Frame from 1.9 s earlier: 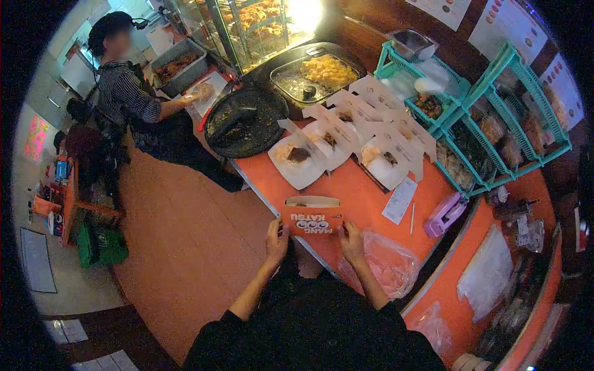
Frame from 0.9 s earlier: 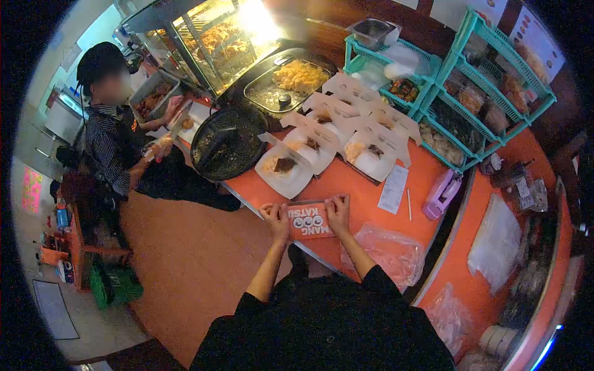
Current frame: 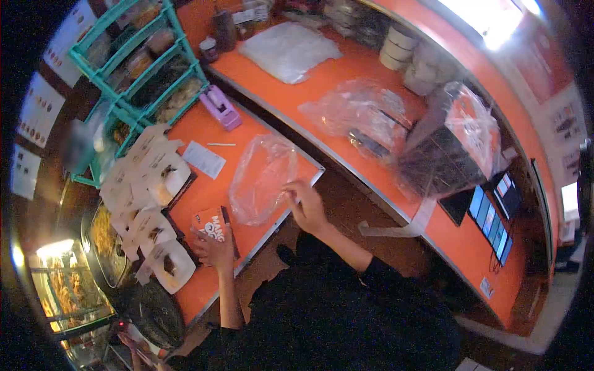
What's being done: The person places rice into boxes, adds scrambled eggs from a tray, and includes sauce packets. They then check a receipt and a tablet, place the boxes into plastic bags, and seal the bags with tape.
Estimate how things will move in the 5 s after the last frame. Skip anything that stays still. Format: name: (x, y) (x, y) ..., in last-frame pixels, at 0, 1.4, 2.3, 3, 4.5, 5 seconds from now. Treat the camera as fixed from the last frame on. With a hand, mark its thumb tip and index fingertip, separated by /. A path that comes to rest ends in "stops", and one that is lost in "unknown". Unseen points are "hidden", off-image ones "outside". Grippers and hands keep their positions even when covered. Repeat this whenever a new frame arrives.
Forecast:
white order label sticker: hidden (489, 148) (477, 144) (475, 143) hidden (489, 130)
long printed paper strip: (413, 227) (479, 175) (466, 171) (458, 173) (452, 168) (453, 155)
left hand: (230, 227)/(193, 229) (479, 186)/(479, 167) (467, 154)/(466, 151) (463, 154)/(463, 148) (462, 146)/(457, 139) (460, 151)/(452, 144)
right hand: (288, 196)/(286, 190) (463, 176)/(461, 175) (475, 150)/(476, 147) (474, 149)/(475, 148) (469, 142)/(471, 123) (482, 146)/(486, 134)

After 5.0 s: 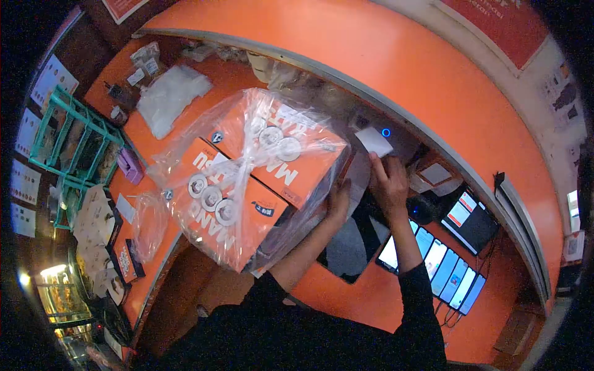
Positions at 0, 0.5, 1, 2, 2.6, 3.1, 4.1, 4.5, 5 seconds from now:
orange Mang Katsu meal box: (130, 261) (130, 261) (130, 261) (125, 265) (123, 272) (118, 275) (123, 272) (124, 263) (116, 257)
white order label sticker: (373, 141) (324, 287) (219, 340) (97, 258) (109, 302) (106, 329) (103, 317) (106, 293) (117, 276)
small printed paper slip: hidden (344, 250) (220, 307) (110, 242) (97, 272) hidden hidden hidden hidden
long printed paper strip: (356, 181) (314, 229) (314, 229) hidden hidden hidden hidden hidden hidden
left hand: (349, 180)/(342, 169) (302, 263)/(326, 253) (197, 315)/(216, 303) (121, 254)/(102, 257) (130, 284)/(122, 300) (126, 316)/(115, 328) (124, 315)/(107, 312) (130, 289)/(116, 292) (142, 279)/(133, 279)
right hand: (374, 171)/(367, 152) (323, 286)/(337, 292) (235, 335)/(250, 334) (111, 238)/(109, 234) (97, 267)/(97, 263) (119, 304)/(117, 301) (121, 278)/(119, 265) (124, 275)/(121, 264) (127, 267)/(112, 255)

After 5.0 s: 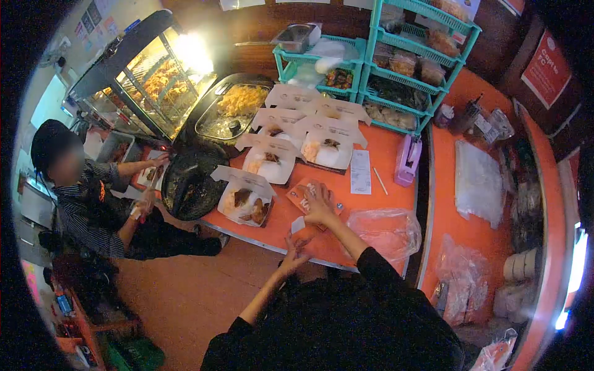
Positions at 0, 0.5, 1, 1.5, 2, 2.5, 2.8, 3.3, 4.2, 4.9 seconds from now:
orange Mang Katsu meal box: (313, 199) (316, 195) (315, 198) (316, 197) (315, 195) (317, 197) (315, 195) (328, 195) (377, 234) (377, 230)
orange Mang Katsu meal box: (245, 200) (245, 200) (245, 200) (245, 200) (245, 200) (245, 200) (245, 200) (245, 200) (245, 200) (261, 228)
clear plastic bag: (385, 234) (385, 234) (385, 234) (385, 234) (385, 234) (385, 234) (385, 234) (378, 238) (375, 237) (372, 232)
white order label sticker: (298, 224) (306, 222) (309, 218) (313, 213) (317, 208) (317, 207) (317, 207) (329, 205) hidden hidden
left hand: (310, 254)/(294, 231) (306, 244)/(300, 227) (313, 223)/(312, 198) (314, 213)/(318, 199) (314, 211)/(315, 204) (319, 210)/(311, 196) (314, 208)/(309, 194) (347, 253)/(349, 239) (345, 247)/(342, 220) (245, 249)/(236, 245)
right hand: (303, 215)/(306, 185) (311, 229)/(311, 220) (321, 221)/(321, 217) (321, 212)/(323, 208) (326, 212)/(327, 194) (319, 211)/(328, 193) (320, 205)/(329, 184) (335, 211)/(312, 184) (330, 227)/(327, 196) (272, 230)/(270, 203)

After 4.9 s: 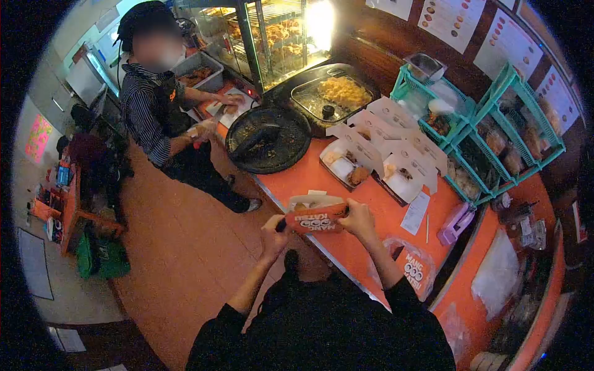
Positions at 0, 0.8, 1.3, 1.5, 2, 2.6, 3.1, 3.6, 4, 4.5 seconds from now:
orange Mang Katsu meal box: (316, 215) (317, 216) (318, 212) (319, 213) (319, 211) (316, 207) (318, 208) (316, 213) (325, 208) (418, 274)
left hand: (294, 226)/(287, 218) (293, 217)/(291, 209) (300, 212)/(291, 202) (299, 213)/(288, 204) (293, 212)/(291, 201) (296, 199)/(294, 192) (300, 188)/(298, 187) (300, 188)/(305, 191) (289, 198)/(287, 195) (380, 269)/(398, 251)
right hand: (330, 223)/(340, 198) (344, 221)/(346, 220) (340, 210)/(352, 201) (341, 213)/(352, 209) (342, 218)/(346, 214) (343, 197)/(349, 190) (339, 193)/(343, 194) (317, 230)/(316, 195) (323, 225)/(319, 192) (415, 283)/(426, 254)

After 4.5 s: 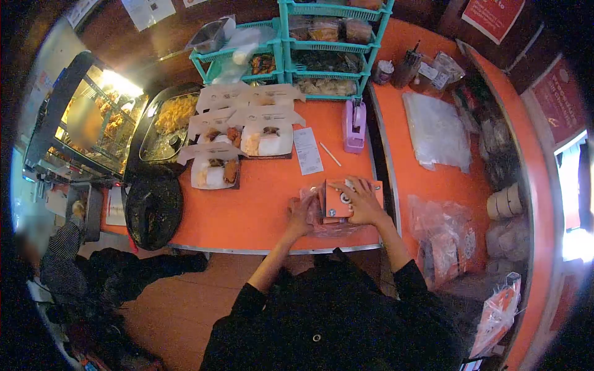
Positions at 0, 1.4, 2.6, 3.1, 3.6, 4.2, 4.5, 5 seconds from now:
orange Mang Katsu meal box: (353, 198) (353, 199) (305, 202) stops
clear plastic bag: (329, 210) (357, 199) (276, 168) (269, 174) (270, 173) (275, 192) (285, 201) (300, 203)
wrapped black plastic cutlery: hidden hidden hidden hidden (259, 105) (262, 179) (288, 196) (285, 200)
left hand: (314, 225)/(314, 198) (315, 173)/(330, 175) (247, 179)/(249, 171) (243, 186)/(249, 181) (242, 179)/(250, 173) (230, 184)/(240, 174) (235, 188)/(247, 185) (300, 167)/(320, 189)
right hand: (351, 213)/(333, 185) (413, 187)/(411, 168) (261, 98)/(261, 90) (263, 101)/(267, 90) (264, 96)/(267, 94) (293, 191)/(285, 187) (320, 210)/(314, 199) (306, 216)/(316, 179)

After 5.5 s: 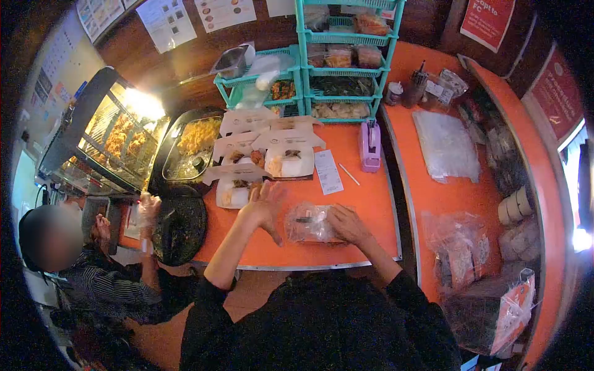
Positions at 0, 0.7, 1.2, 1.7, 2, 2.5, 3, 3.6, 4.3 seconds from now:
orange Mang Katsu meal box: (318, 224) (330, 221) (320, 194) (327, 206) (315, 214) (312, 219) (312, 219) (311, 227) (308, 243)
clear plastic bag: (313, 224) (322, 215) (338, 206) (326, 205) (310, 212) (309, 218) (309, 218) (306, 222) (305, 225)
wrapped black plastic cutlery: (309, 220) hidden hidden (341, 200) (329, 203) (312, 207) (311, 208) hidden hidden
left hand: (284, 244)/(289, 189) (335, 223)/(331, 216) (304, 172)/(316, 174) (327, 197)/(322, 196) (302, 210)/(296, 214) (313, 215)/(307, 215) (310, 214)/(310, 212) (315, 214)/(314, 203) (313, 210)/(306, 203)
right hand: (331, 224)/(330, 213) (338, 228)/(337, 211) (355, 212)/(377, 185) (336, 206)/(328, 207) (391, 110)/(393, 109) (393, 88)/(396, 85) (392, 83)/(396, 81) (323, 213)/(323, 212) (305, 233)/(311, 220)

